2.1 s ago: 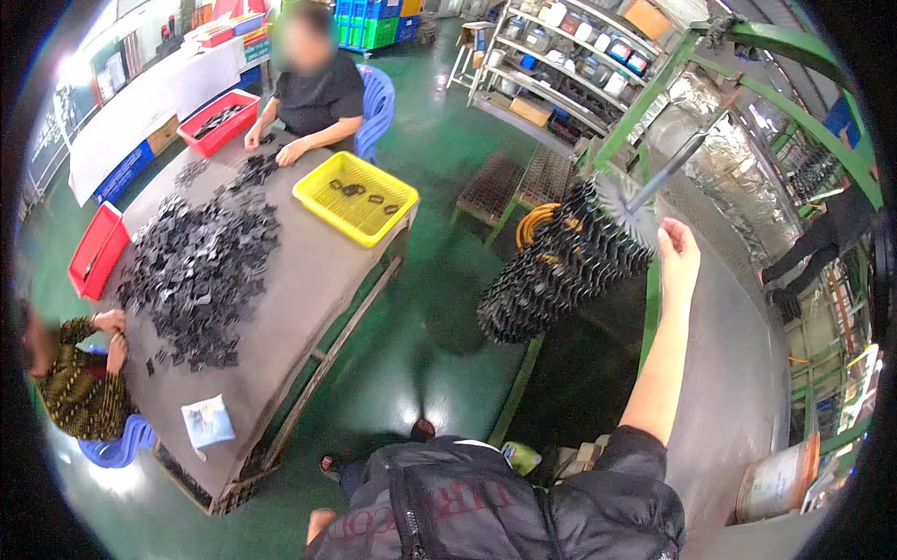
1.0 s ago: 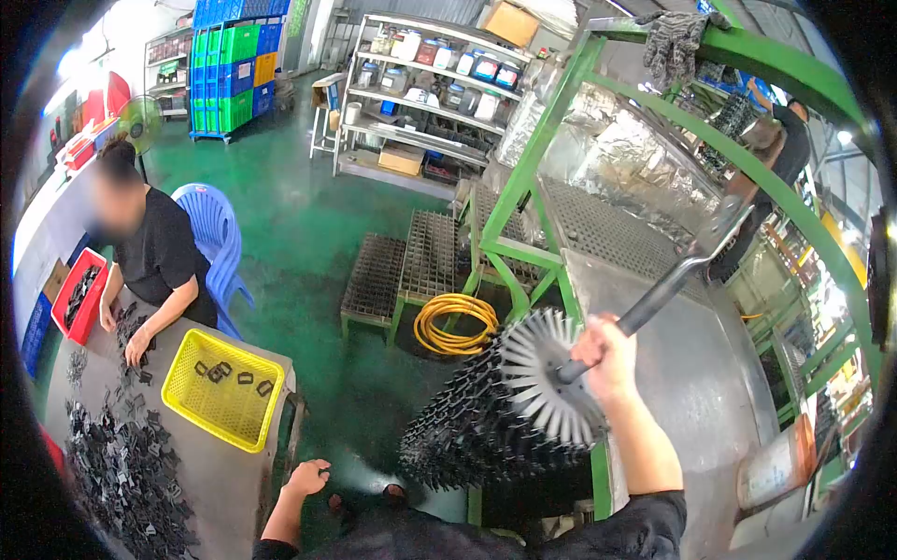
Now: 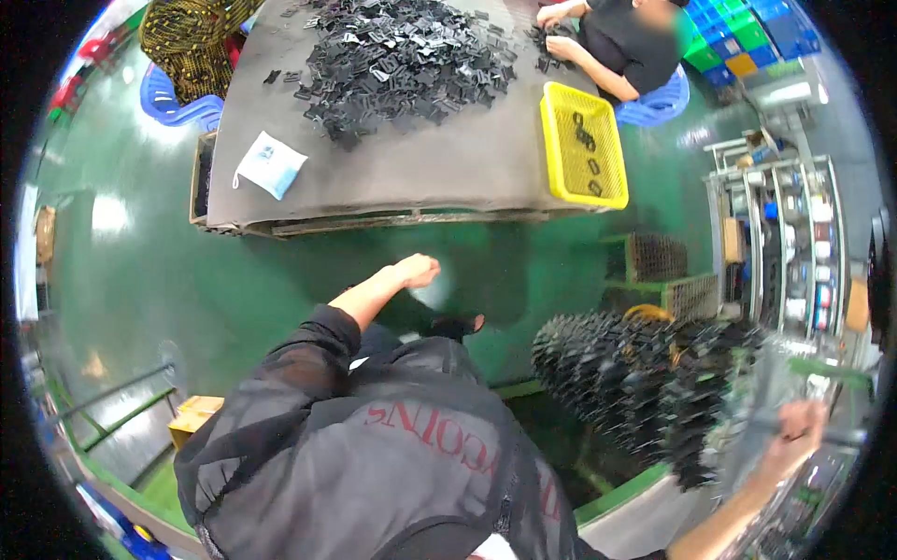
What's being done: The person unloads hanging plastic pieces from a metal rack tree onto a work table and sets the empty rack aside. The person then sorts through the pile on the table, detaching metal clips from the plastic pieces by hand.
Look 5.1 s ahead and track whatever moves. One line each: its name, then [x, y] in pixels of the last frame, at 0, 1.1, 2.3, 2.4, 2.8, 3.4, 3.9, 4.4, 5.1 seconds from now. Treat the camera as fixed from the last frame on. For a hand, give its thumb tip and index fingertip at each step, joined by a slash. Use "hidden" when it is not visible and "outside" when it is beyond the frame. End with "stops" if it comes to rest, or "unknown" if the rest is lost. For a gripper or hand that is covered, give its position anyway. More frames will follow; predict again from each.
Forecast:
metal rack tree loaded with black plastic pieces: [652, 385] [304, 5] [185, 6] [169, 18] [166, 19] [173, 10] [175, 7] [187, 7] [178, 14]
left hand: [435, 274]/[437, 274] [194, 189]/[217, 181] [79, 224]/[74, 228] unknown

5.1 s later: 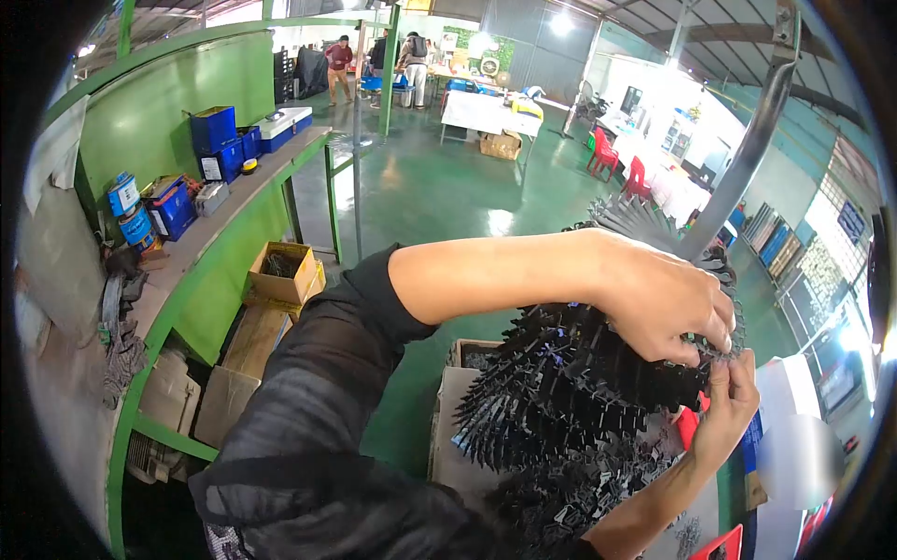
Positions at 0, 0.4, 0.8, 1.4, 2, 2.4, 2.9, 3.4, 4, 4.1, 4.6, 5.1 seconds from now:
metal rack tree loaded with black plastic pieces: [589, 357] [602, 378] [636, 388] [649, 390] [658, 391] [658, 385] [657, 398] [670, 392] [637, 387] [643, 393] [659, 395] [646, 391]
black plastic piece with metal clip: hidden hidden hidden hidden [702, 402] [707, 399] [709, 415] [715, 429] [735, 527] [745, 525] [728, 539] hidden
left hand: [689, 369]/[721, 353] [685, 369]/[727, 358] [689, 366]/[732, 363] [696, 377]/[739, 368] [686, 379]/[741, 367] [675, 360]/[729, 358] [678, 376]/[737, 380] [678, 365]/[735, 362] [691, 328]/[726, 299] [695, 335]/[727, 303] [694, 325]/[727, 300] [689, 349]/[716, 311]
right hand: [718, 356]/[712, 361] [713, 368]/[709, 365] [720, 369]/[718, 366] [727, 386]/[734, 379] [719, 376]/[720, 369] [723, 374]/[713, 371] [731, 394]/[723, 392] [738, 411]/[729, 411] [762, 514]/[756, 509] [771, 512]/[764, 509] [755, 528]/[753, 528] [635, 511]/[647, 504]

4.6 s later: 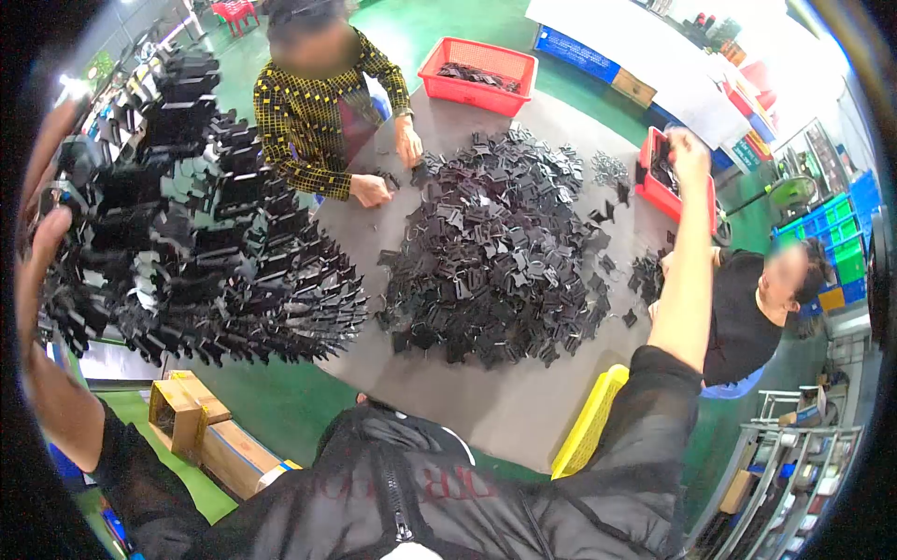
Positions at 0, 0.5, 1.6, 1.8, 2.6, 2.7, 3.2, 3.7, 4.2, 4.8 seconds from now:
metal rack tree loaded with black plastic pieces: [175, 245] [255, 193] [263, 235] [261, 234] [258, 226] [257, 225] [173, 199] [71, 372] [52, 392] [54, 366]
black plastic piece with metal clip: hidden hidden hidden hidden [545, 238] [494, 241] hidden hidden hidden hidden
black plastic piece with metal clip: hidden hidden hidden hidden hidden hidden hidden hidden [77, 265] [145, 219]
left hand: [59, 217]/[64, 125] [87, 221]/[85, 130] [145, 212]/[145, 150] [142, 215]/[142, 151] [133, 219]/[135, 155] [127, 217]/[130, 150] [75, 216]/[77, 118] unknown
right hand: [668, 134]/[666, 134] [521, 212]/[523, 195] [501, 218]/[500, 207] [508, 224]/[511, 208] [542, 239]/[541, 230] [498, 252]/[493, 236] [456, 228]/[455, 216] [74, 216]/[71, 181] [60, 230]/[59, 203] [133, 118]/[127, 124]

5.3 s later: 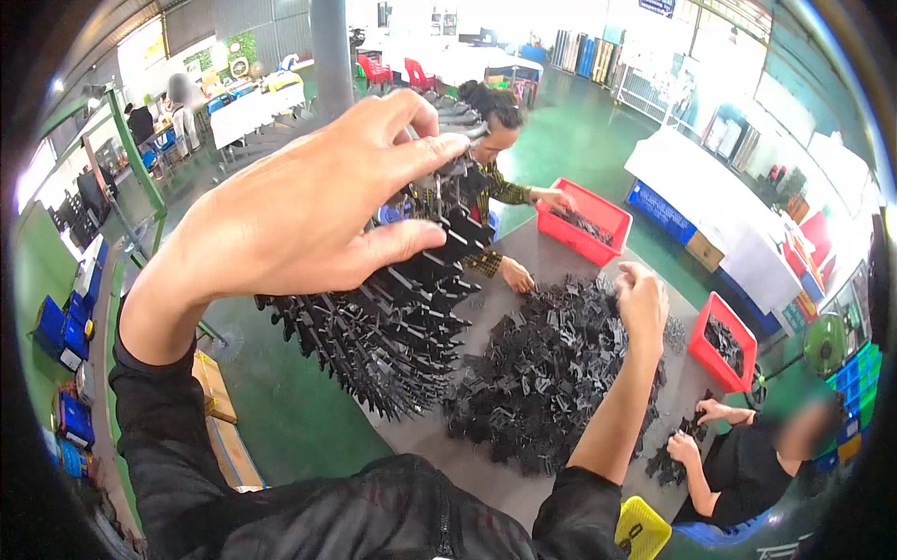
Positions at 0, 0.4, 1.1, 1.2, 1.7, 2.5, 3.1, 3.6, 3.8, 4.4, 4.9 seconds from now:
metal rack tree loaded with black plastic pieces: [378, 287] [372, 289] [352, 277] [354, 273] [346, 277] [341, 275] [335, 273] [370, 289] [369, 290] [377, 275] [357, 296]
black plastic piece with metal clip: hidden [470, 236] [589, 267] [615, 294] hidden hidden hidden hidden hidden hidden hidden
black plastic piece with metal clip: hidden hidden hidden [443, 224] [441, 225] [578, 285] hidden hidden hidden hidden hidden
black plastic piece with metal clip: hidden hidden hidden hidden hidden hidden [427, 221] [467, 237] [475, 233] [473, 239] [616, 313]
left hand: [406, 235]/[460, 142] [389, 256]/[463, 171] [384, 232]/[451, 149] [388, 224]/[453, 141] [354, 237]/[428, 164] [368, 205]/[429, 136] [345, 222]/[407, 154] [370, 215]/[435, 172] [375, 214]/[447, 168] [376, 225]/[455, 170] [394, 240]/[464, 164]
right hand: [622, 276]/[626, 260] [493, 203]/[486, 176] [602, 228]/[593, 224] [623, 264]/[619, 258] [464, 193]/[453, 171] [581, 262]/[576, 254] [429, 175]/[419, 162] [473, 177]/[458, 177] [479, 186]/[465, 191] [477, 188]/[456, 188] [626, 279]/[612, 282]

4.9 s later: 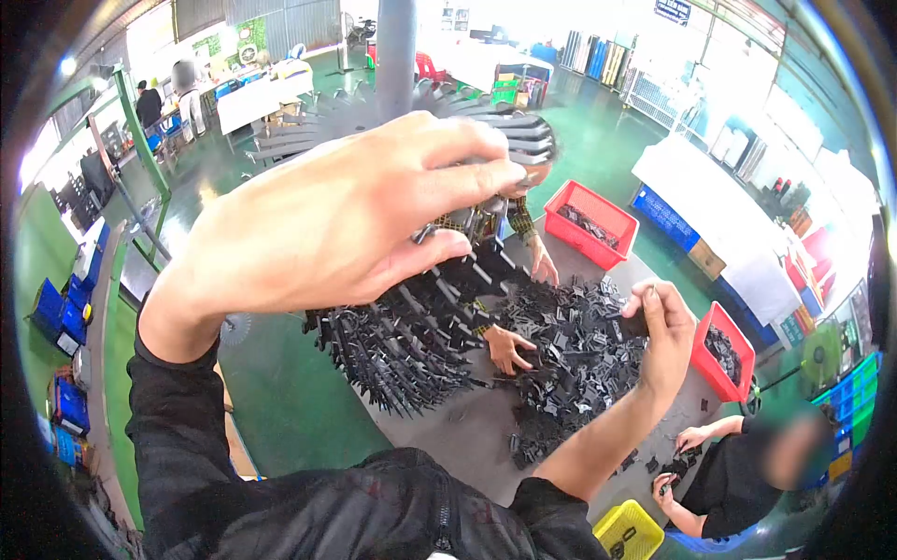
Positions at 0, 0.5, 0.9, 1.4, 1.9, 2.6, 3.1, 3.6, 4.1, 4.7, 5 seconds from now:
metal rack tree loaded with black plastic pieces: [399, 301] [381, 287] [366, 277] [367, 267] [369, 272] [387, 280] [392, 288] [391, 277] [410, 279] [365, 276] [369, 281]
black plastic piece with metal clip: hidden [485, 253] [458, 239] [600, 276] hidden hidden hidden hidden hidden hidden hidden
black plastic piece with metal clip: hidden hidden hidden hidden [473, 228] [542, 234] hidden hidden hidden hidden hidden
black plastic piece with metal clip: hidden hidden hidden hidden hidden hidden [492, 249] [485, 241] [512, 254] hidden hidden
left hand: [440, 245]/[519, 172] [399, 256]/[477, 181] [380, 231]/[456, 176] [385, 211]/[460, 152] [400, 241]/[477, 149] [406, 221]/[479, 173] [424, 237]/[512, 164] [404, 241]/[482, 180] [411, 228]/[503, 183] [391, 235]/[479, 146] [387, 234]/[461, 168]
right hand: [645, 290]/[632, 292] [530, 225]/[524, 194] [479, 189]/[466, 174] [619, 238]/[603, 239] [575, 255]/[576, 233] [562, 193]/[550, 183] [623, 312]/[627, 299] [484, 203]/[474, 189] [541, 208]/[531, 198] [617, 312]/[626, 293] [489, 202]/[481, 174]

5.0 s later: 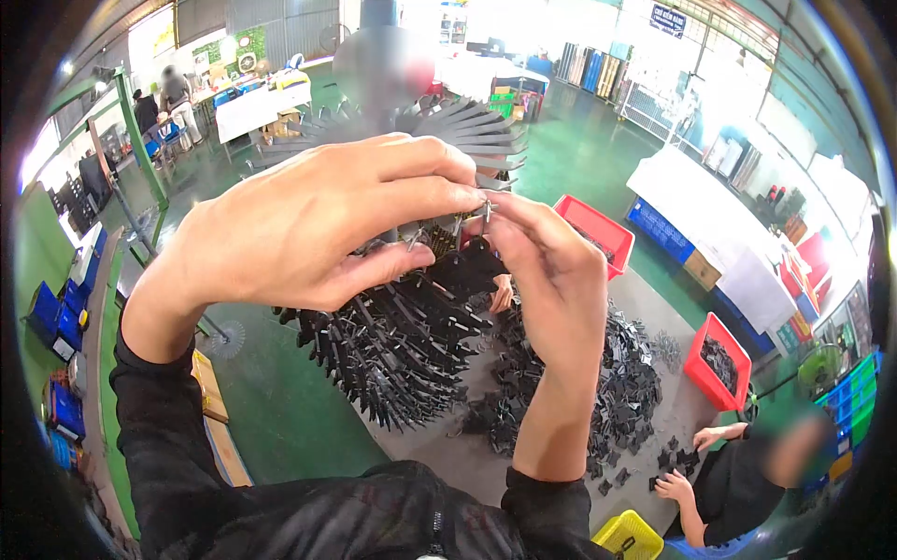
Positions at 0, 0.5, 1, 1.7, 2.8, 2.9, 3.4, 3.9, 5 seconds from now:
metal rack tree loaded with black plastic pieces: [385, 308] [451, 318] [430, 328] [406, 303] [397, 295] [397, 288] [415, 301] [409, 298] [402, 310]
black plastic piece with metal clip: [481, 262] [533, 294] [561, 294] hidden hidden hidden hidden hidden hidden
black plastic piece with metal clip: hidden hidden hidden hidden hidden hidden hidden [499, 271] [501, 291]
left hand: [402, 261]/[477, 198] [408, 245]/[460, 196] [402, 279]/[471, 182] [397, 280]/[458, 208] [411, 277]/[492, 221] [409, 273]/[489, 215] [431, 259]/[508, 205] [439, 261]/[523, 179] [425, 265]/[501, 225]
right hand: [500, 229]/[491, 201] [545, 226]/[531, 225] [566, 272]/[563, 259] [474, 227]/[458, 209] [517, 234]/[464, 242] [515, 229]/[456, 240] [542, 232]/[526, 248] [600, 319]/[608, 313] [528, 236]/[512, 256]

